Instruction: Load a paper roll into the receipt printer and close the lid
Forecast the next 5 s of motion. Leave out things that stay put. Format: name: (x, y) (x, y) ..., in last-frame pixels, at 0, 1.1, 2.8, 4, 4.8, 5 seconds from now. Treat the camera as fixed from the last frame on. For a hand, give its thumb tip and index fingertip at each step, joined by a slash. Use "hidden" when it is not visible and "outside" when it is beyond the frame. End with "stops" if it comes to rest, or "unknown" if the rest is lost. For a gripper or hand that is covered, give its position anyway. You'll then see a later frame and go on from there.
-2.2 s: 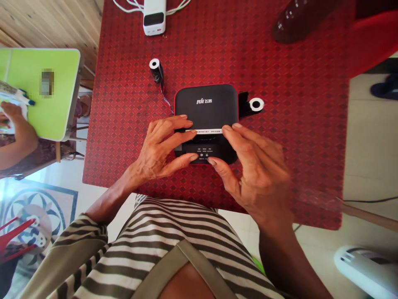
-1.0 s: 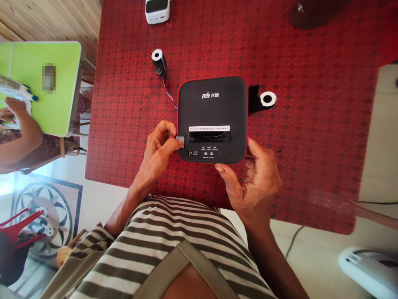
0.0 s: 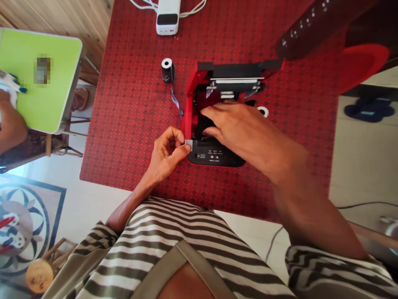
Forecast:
black paper roll with white end: (205, 124) (266, 146) hidden hidden hidden hidden
black paper roll with white end: (262, 112) (262, 112) (253, 137) (210, 126) (206, 129) (207, 128)
left hand: (193, 145)/(178, 146) (190, 143)/(176, 144) (200, 145)/(179, 146) stops
right hand: (205, 131)/(198, 125) (256, 153)/(260, 141) (245, 147)/(229, 122) (219, 122)/(202, 127) (214, 133)/(195, 122) (214, 124)/(201, 133)

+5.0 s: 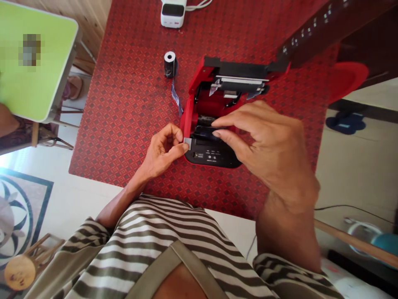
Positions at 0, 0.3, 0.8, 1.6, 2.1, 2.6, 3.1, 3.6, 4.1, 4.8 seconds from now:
left hand: (200, 147)/(177, 145) (187, 119)/(173, 126) (202, 48)/(196, 51) (189, 132)/(182, 107) (192, 133)/(179, 114) (191, 141)/(181, 129) (186, 143)/(180, 126) (187, 142)/(180, 126) (186, 145)/(180, 129) (187, 146)/(181, 129)
right hand: (214, 123)/(199, 132) (225, 137)/(208, 150) (225, 154)/(204, 153) (230, 149)/(245, 121) (225, 158)/(241, 127) (208, 169)/(252, 141) (208, 168)/(254, 141) (210, 170)/(261, 140) (224, 126)/(212, 126) (202, 119)/(194, 115)

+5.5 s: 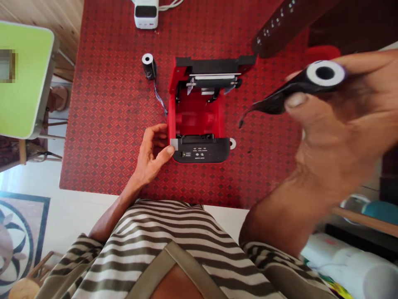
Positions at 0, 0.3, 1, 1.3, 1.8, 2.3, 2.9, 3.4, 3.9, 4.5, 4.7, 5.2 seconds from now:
black paper roll with white end: (232, 144) (232, 144) (232, 144) (233, 144) (264, 156) (192, 124) (193, 121) (187, 124) (190, 123) (194, 125) stops
black paper roll with white end: (314, 80) (267, 101) (241, 108) stops
left hand: (171, 147)/(166, 129) (169, 148)/(166, 128) (169, 148)/(166, 129) (171, 148)/(166, 128) (171, 147)/(167, 130) (175, 148)/(170, 130) (175, 148)/(170, 130) (175, 149)/(170, 131) (173, 147)/(168, 130) (191, 150)/(185, 131) (192, 144)/(195, 137) (189, 142)/(196, 141)
right hand: (214, 124)/(221, 105) (237, 107)/(247, 102) (240, 144)/(245, 131) (216, 148)/(221, 138) (240, 162)/(244, 123) (193, 129)/(185, 126) (186, 124)/(183, 124) (193, 132)/(180, 128) (193, 130)/(182, 133) (201, 139)/(191, 144) (203, 141)/(193, 145) (217, 142)/(199, 143)

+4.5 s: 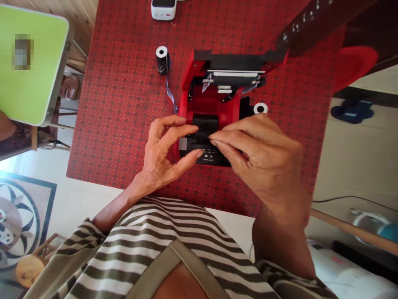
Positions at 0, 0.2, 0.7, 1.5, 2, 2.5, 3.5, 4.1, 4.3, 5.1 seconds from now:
black and red receipt printer: (211, 115) (211, 115) (211, 115) (212, 116) (213, 123) (213, 123) (211, 124) (209, 123) (209, 124) (210, 117)
left hand: (199, 150)/(196, 129) (201, 144)/(205, 137) (198, 141)/(206, 141) (198, 143)/(204, 144) (197, 143)/(205, 144) (197, 138)/(197, 125) (188, 143)/(181, 119) (181, 140)/(176, 117) (182, 138)/(177, 117) (184, 143)/(176, 119)
right hand: (212, 139)/(201, 144) (213, 142)/(202, 145) (228, 144)/(209, 143) (262, 81)/(273, 23) (235, 140)/(223, 132) (230, 145)/(220, 134) (229, 160)/(234, 139) (224, 163)/(232, 141) (228, 162)/(234, 141) (244, 124)/(229, 118)

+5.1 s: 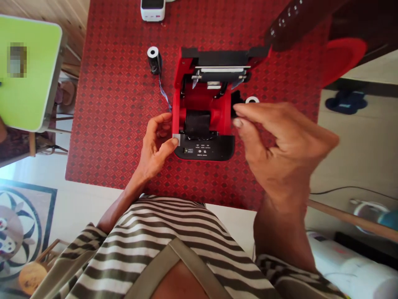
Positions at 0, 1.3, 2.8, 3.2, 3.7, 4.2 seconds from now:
black paper roll with white end: (198, 121) (284, 142) (235, 142) stops
black paper roll with white end: (250, 102) (250, 102) (286, 116) (208, 116) (243, 114) (203, 118)
right hand: (235, 118)/(221, 113) (258, 147)/(276, 131) (236, 140)/(236, 94) (204, 129)/(192, 115) (200, 148)/(226, 111) (201, 124)/(187, 114)

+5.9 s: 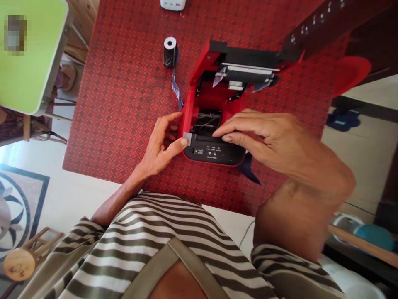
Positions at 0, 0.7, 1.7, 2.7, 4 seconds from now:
black and red receipt printer: (216, 113) hidden (225, 112) (225, 112) (220, 119)
black paper roll with white end: (208, 122) (208, 123) (217, 118) (215, 122) hidden
right hand: (222, 134)/(208, 144) (221, 130)/(211, 144) (231, 121)/(224, 129) unknown

